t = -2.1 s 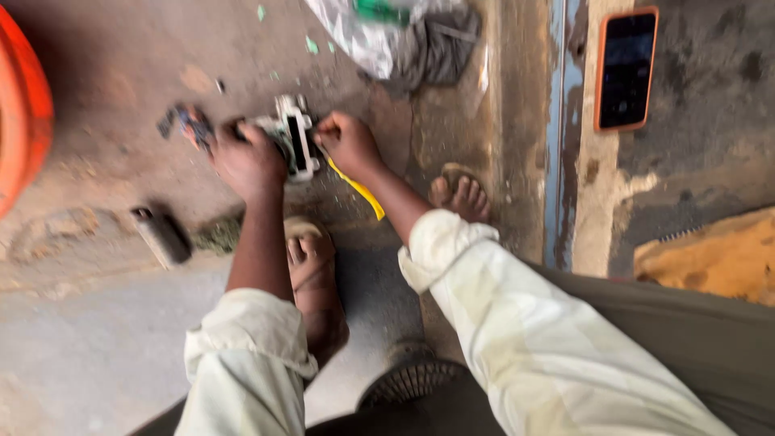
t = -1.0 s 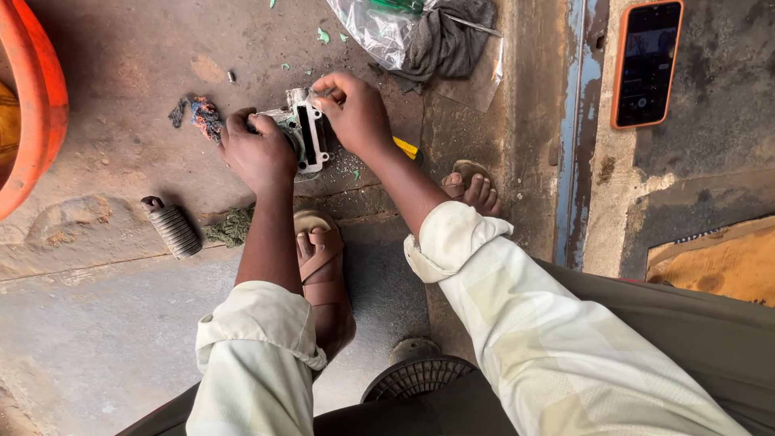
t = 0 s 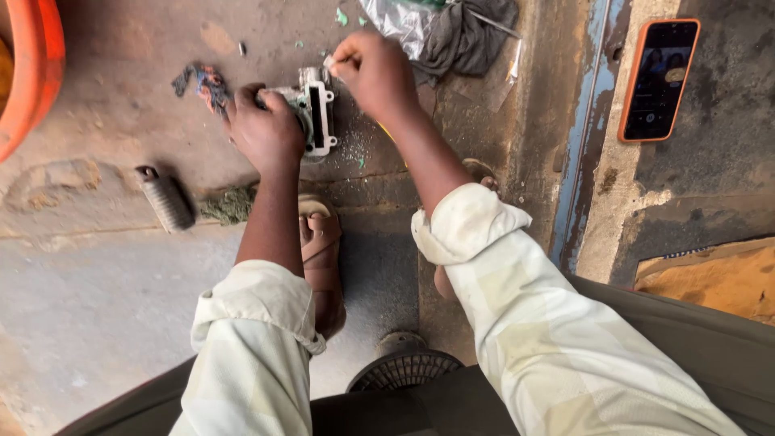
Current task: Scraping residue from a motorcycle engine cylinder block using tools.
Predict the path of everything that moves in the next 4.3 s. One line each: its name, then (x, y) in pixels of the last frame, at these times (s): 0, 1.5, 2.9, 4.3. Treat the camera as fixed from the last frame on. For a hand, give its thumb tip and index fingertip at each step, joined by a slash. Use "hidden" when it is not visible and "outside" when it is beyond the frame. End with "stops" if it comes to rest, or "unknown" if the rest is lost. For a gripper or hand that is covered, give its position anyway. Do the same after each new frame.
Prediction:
yellow utility knife: (385, 128) (352, 190) (382, 202) (380, 236)
dark green rag: (228, 205) (279, 218) (234, 203) (285, 216)
metal engine cylinder block: (308, 116) (305, 175) stops
left hand: (265, 94)/(258, 90) (303, 169)/(295, 140) (218, 151)/(217, 152) (326, 201)/(322, 180)
right hand: (337, 72)/(344, 73) (297, 106)/(295, 84) (358, 141)/(364, 137) (326, 177)/(323, 157)

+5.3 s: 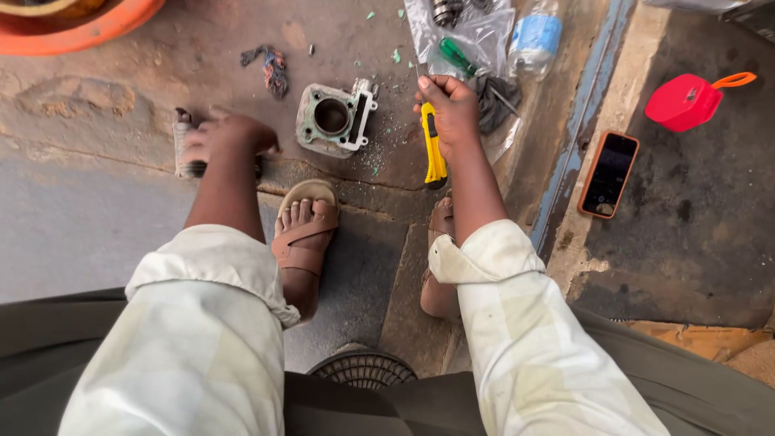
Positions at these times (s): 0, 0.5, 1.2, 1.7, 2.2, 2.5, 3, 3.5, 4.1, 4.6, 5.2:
yellow utility knife: (432, 143) (434, 140) (437, 137) (437, 141) hidden hidden hidden hidden hidden hidden (448, 148)
dark green rag: (256, 167) (285, 144) stops
metal engine cylinder block: (334, 119) (363, 95) (366, 93) (368, 98) (367, 100) (370, 99) (368, 95) (367, 89) (369, 85) (369, 99) (369, 92)
left hand: (272, 151)/(209, 111) (342, 59)/(325, 63) (345, 59)/(336, 55) (346, 65)/(338, 63) (344, 69)/(336, 65) (348, 68)/(340, 65) (348, 66)/(339, 61) (349, 56)/(341, 52) (349, 57)/(344, 57) (349, 74)/(342, 68) (348, 67)/(342, 60)
right hand: (421, 80)/(422, 83) (391, 75)/(393, 57) (381, 82)/(381, 75) (381, 81)/(382, 76) (384, 76)/(387, 75) (382, 80)/(384, 78) (379, 76)/(382, 77) (387, 79)/(388, 77) (381, 96)/(381, 89) (388, 88)/(390, 86) (392, 80)/(394, 82)

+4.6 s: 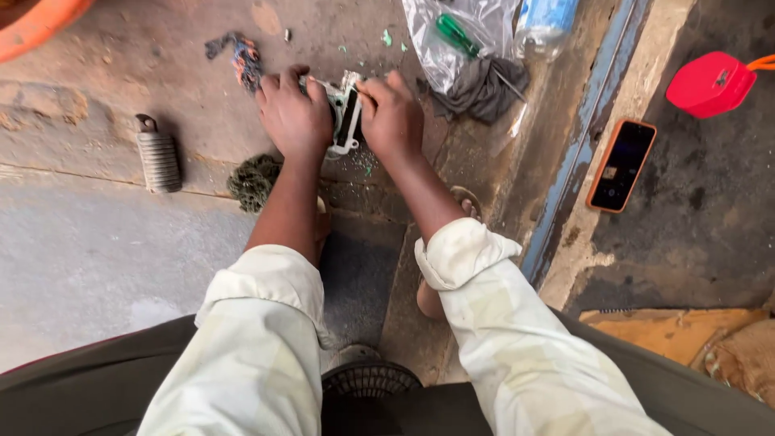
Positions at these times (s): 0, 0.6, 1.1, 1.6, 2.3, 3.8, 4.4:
right hand: (360, 97)/(362, 93) (363, 85)/(366, 88) (350, 72)/(355, 75) (348, 82)/(350, 81) (360, 88)/(368, 94) (351, 95)/(354, 90) (344, 85)/(346, 80)

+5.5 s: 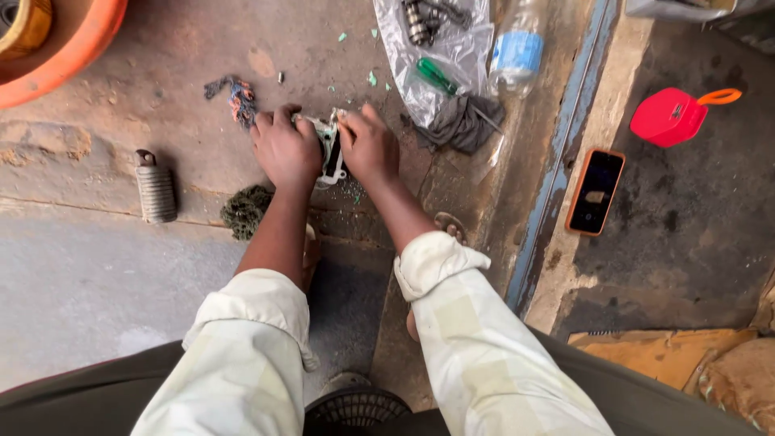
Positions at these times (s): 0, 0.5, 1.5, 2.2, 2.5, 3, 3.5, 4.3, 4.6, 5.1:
yellow utility knife: hidden hidden hidden hidden hidden hidden (388, 188) (406, 178) (413, 174) (423, 173)
metal engine cylinder block: (327, 148) (327, 141) (330, 137) (330, 146) (327, 140) (334, 137) (333, 144) (338, 147) (337, 130) (338, 142)
left hand: (299, 119)/(294, 109) (298, 114)/(292, 104) (301, 108)/(296, 98) (302, 117)/(295, 107) (297, 111)/(293, 102) (305, 109)/(298, 99) (303, 119)/(298, 109) (315, 116)/(307, 109) (310, 95)/(301, 87) (312, 116)/(303, 105)
right hand: (339, 120)/(345, 121) (346, 105)/(355, 113) (348, 109)/(352, 107) (342, 114)/(346, 115) (339, 118)/(344, 115) (354, 95)/(359, 97) (369, 112)/(371, 110) (364, 120)/(365, 103) (354, 125)/(355, 119) (367, 112)/(376, 116)

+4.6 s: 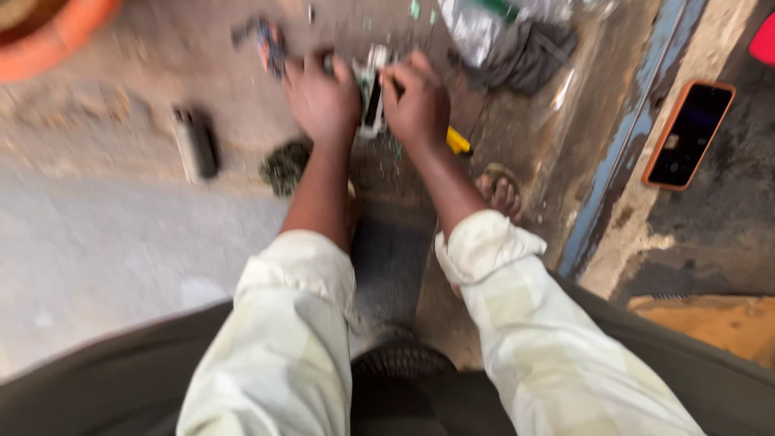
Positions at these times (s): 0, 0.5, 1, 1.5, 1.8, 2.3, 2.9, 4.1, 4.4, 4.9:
yellow utility knife: (453, 138) (464, 137) (448, 131) (442, 132) (442, 132) (450, 141) (456, 141) (448, 142) (442, 158) (449, 141)
metal engine cylinder block: (367, 94) (369, 108) (355, 114) (353, 119) (354, 118) (362, 109) stops
left hand: (334, 57)/(325, 49) (338, 82)/(329, 70) (326, 88)/(321, 77) (320, 88)/(315, 76) (320, 89)/(316, 77) (331, 83)/(324, 71) (333, 91)/(324, 78) (330, 87)/(321, 75) stops
right hand: (384, 87)/(384, 81) (396, 70)/(407, 74) (373, 77)/(382, 77) (360, 88)/(368, 86) (368, 74)/(375, 73) (374, 84)/(376, 78) (376, 85)/(378, 77) (374, 80)/(378, 78) (369, 91)/(372, 87) (375, 76)/(381, 74)

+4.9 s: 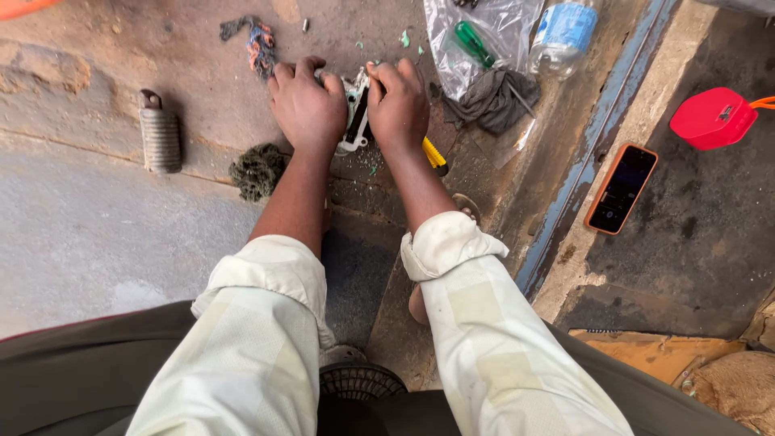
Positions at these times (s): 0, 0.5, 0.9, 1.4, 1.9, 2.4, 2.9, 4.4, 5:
yellow utility knife: (431, 150) (430, 150) (424, 159) (428, 164) (428, 165) (426, 161) hidden hidden (445, 160)
right hand: (370, 78)/(375, 78) (358, 76)/(368, 84) (367, 87)/(370, 82) (376, 86)/(379, 78) (367, 91)/(368, 85) (369, 86)/(371, 83) (378, 80)/(381, 77) (362, 96)/(369, 78) (381, 92)/(385, 89)

